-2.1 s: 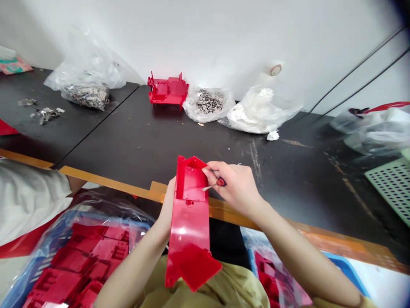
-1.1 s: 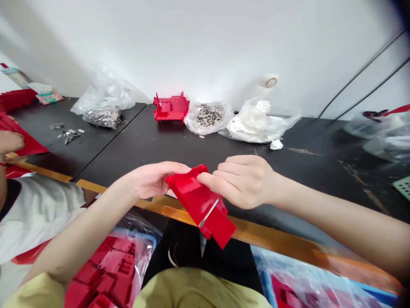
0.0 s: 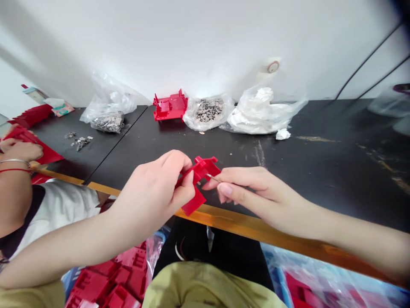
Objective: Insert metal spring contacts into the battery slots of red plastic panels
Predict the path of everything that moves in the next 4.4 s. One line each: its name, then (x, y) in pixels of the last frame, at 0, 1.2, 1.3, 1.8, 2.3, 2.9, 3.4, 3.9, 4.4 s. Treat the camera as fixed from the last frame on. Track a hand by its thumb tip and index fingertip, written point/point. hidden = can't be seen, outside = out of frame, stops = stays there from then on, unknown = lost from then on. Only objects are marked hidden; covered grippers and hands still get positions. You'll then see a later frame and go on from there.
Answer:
red plastic panel: (199, 178) (207, 187) (206, 188) (204, 190) stops
red and blue screwdriver: (217, 180) (196, 206) (195, 208) (215, 206) (220, 222) (200, 217) (199, 219) (201, 222) (202, 222)
left hand: (187, 174)/(187, 180) (183, 197)/(189, 203) (182, 199)/(189, 206) (180, 202)/(187, 208) (180, 201)/(186, 208) (180, 205)/(188, 207) (181, 205)/(189, 208) (186, 208)/(187, 210) (186, 204)/(189, 209)
right hand: (217, 184)/(207, 194) (198, 209)/(201, 215) (197, 210)/(200, 218) (217, 212)/(216, 220) (217, 222)/(212, 217) (205, 222)/(200, 217) (203, 224)/(202, 223) (205, 227)/(203, 228) (206, 227)/(203, 228)

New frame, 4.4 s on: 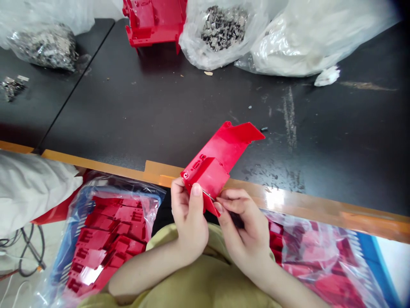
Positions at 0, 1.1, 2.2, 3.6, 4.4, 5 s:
red and blue screwdriver: (215, 201) (211, 193) (211, 193) (217, 181) (207, 185) (206, 186)
left hand: (195, 183)/(195, 185) (194, 177)/(195, 179) (198, 176)/(194, 178) (190, 169)/(183, 174) (190, 170)/(183, 180) (196, 169)/(185, 178)
right hand: (219, 205)/(218, 210) (215, 196)/(218, 204) (215, 196)/(217, 203) (221, 181)/(224, 193) (211, 188)/(216, 199) (212, 190)/(218, 203)

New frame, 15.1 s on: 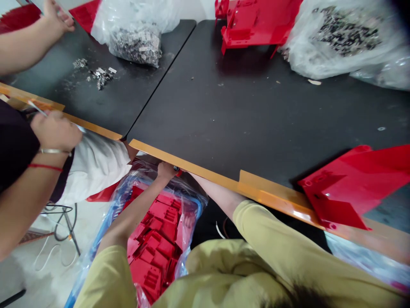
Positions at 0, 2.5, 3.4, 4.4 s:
red plastic panel: (359, 184) (359, 184) (390, 162) (243, 54)

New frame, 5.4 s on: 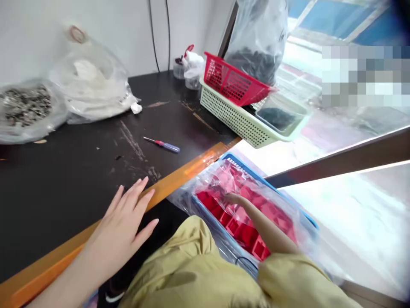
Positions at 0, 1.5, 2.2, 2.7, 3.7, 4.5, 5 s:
red plastic panel: hidden (144, 140) (77, 187) (52, 188) (26, 226) outside (38, 223)
left hand: (156, 217)/(155, 192) outside outside outside outside/(22, 220) outside (50, 238)/(63, 221)
right hand: (213, 188)/(213, 186) (136, 140)/(117, 133) (63, 219)/(42, 225) (57, 219)/(37, 216) (47, 123)/(51, 123) outside/(6, 102) (63, 137)/(56, 140)

